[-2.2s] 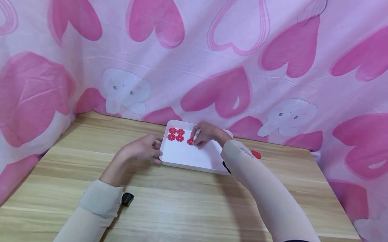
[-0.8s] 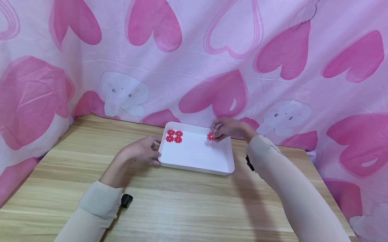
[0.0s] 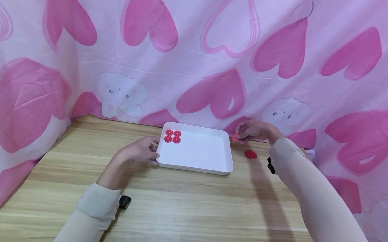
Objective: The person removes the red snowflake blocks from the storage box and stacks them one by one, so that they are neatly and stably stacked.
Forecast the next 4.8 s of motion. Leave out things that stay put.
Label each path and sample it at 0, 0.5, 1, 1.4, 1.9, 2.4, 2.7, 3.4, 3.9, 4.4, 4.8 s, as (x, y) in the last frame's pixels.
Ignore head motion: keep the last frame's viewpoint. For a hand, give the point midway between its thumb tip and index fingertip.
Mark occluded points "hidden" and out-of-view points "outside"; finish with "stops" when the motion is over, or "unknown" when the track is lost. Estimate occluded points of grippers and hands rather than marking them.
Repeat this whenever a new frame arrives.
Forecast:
red snowflake block: (235, 138) (246, 147) (251, 153) stops
red snowflake block: (176, 140) (176, 140) (176, 140) (176, 140) (176, 140) (176, 140) (176, 140) (176, 140) (176, 139) (178, 140) (185, 140)
right hand: (238, 139) (249, 147) (253, 152) (248, 146) (232, 136) (216, 133) (206, 134) (183, 137) (176, 141) (179, 142) (185, 141)

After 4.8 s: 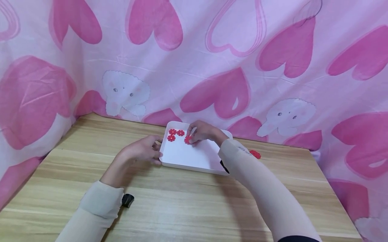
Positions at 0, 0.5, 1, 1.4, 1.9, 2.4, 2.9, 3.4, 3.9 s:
red snowflake block: (188, 140) (203, 135) (220, 134) (231, 134) (245, 142) (252, 150) (254, 154) stops
right hand: (189, 140) (204, 136) (222, 134) (234, 136) (248, 142) (255, 151) (256, 153) (259, 149) (249, 138)

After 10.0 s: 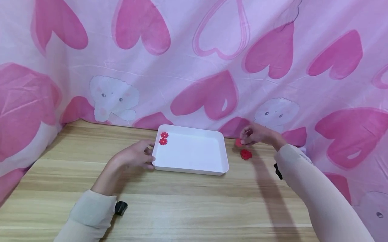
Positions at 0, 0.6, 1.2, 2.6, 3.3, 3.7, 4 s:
red snowflake block: (239, 143) (246, 150) (246, 154) stops
right hand: (242, 142) (249, 150) (249, 150) (217, 128) (190, 131) (180, 133) (173, 136)

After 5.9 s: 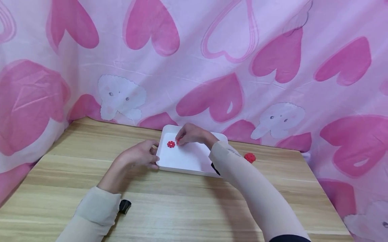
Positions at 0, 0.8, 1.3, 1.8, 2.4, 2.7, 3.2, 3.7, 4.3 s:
red snowflake block: (178, 142) (200, 131) (216, 131) (234, 133) (250, 150) (252, 155) (250, 156) hidden hidden
right hand: (177, 142) (201, 133) (217, 131) (235, 134) (252, 149) (254, 154) (253, 153) (250, 146) (236, 136)

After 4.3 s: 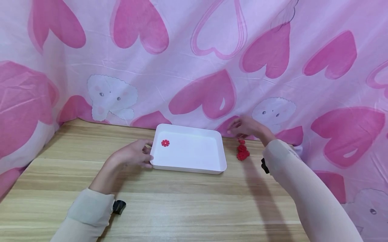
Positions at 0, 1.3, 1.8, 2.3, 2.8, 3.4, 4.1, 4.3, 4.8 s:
red snowflake block: (166, 143) (166, 143) (166, 143) (164, 143) (166, 143) (166, 143) (175, 139) (182, 137) (201, 134)
right hand: (229, 132) (182, 134) (170, 139) (166, 143) (168, 143) (169, 144) (177, 138) (183, 136) (204, 133)

